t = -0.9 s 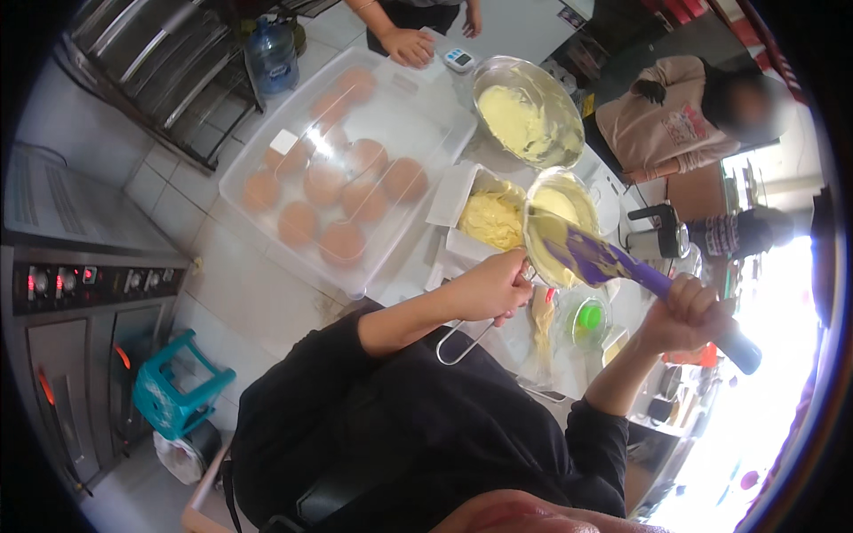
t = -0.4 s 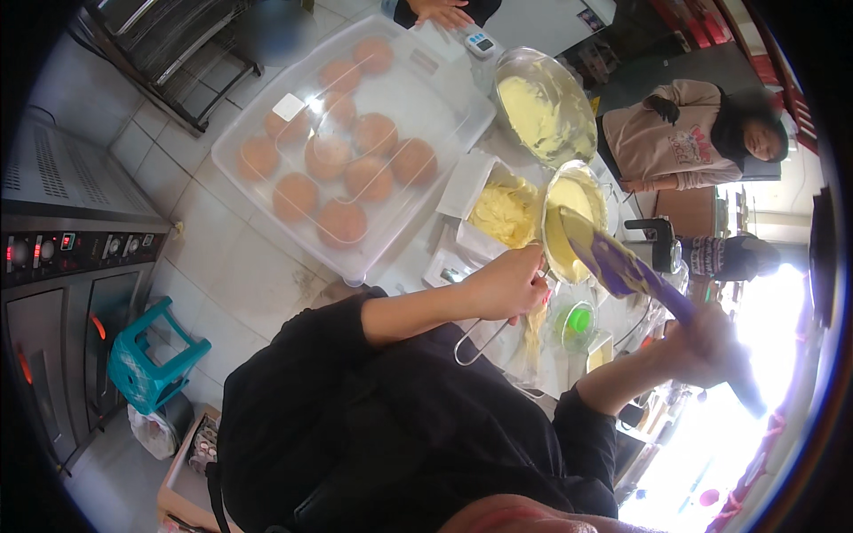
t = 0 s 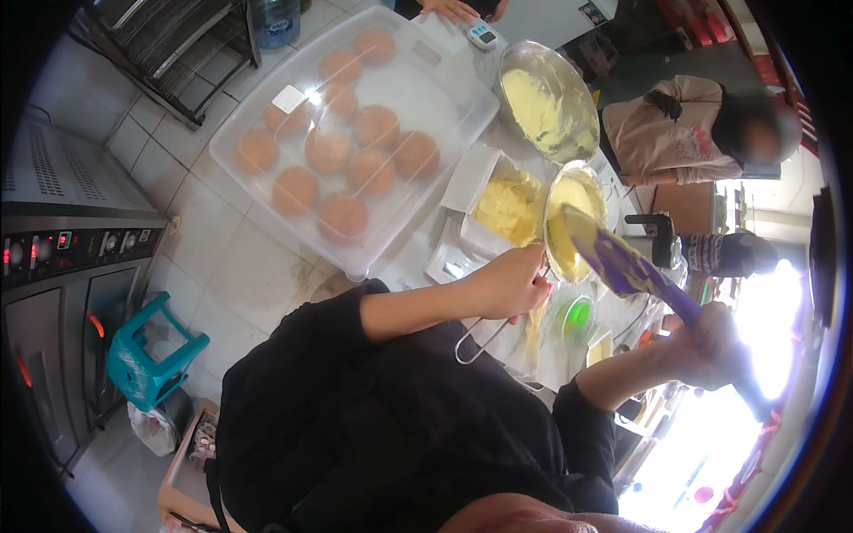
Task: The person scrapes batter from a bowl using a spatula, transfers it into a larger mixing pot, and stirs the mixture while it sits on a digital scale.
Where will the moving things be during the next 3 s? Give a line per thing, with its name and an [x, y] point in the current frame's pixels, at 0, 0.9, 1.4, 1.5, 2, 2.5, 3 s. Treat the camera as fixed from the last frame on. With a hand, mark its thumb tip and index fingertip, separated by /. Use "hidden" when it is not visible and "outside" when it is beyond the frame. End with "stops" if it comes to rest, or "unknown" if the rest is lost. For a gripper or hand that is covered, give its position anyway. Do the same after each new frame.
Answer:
metal sieve with wire handle: [570, 227] [555, 217] [563, 219] [560, 219] [558, 213] [559, 220] [552, 218]
purple spatula with gray handle: [664, 288] [670, 310] [682, 312] [690, 315] [684, 321] [692, 311] [685, 290]
left hand: [546, 287]/[541, 275] [512, 284]/[509, 265] [513, 274]/[507, 259] [511, 273]/[503, 258] [507, 268]/[498, 252] [505, 267]/[500, 251] [499, 264]/[494, 249]
right hand: [750, 369]/[723, 359] [732, 361]/[701, 353] [727, 330]/[699, 332] [734, 336]/[707, 339] [721, 306]/[687, 317] [726, 293]/[700, 309] [713, 279]/[686, 290]

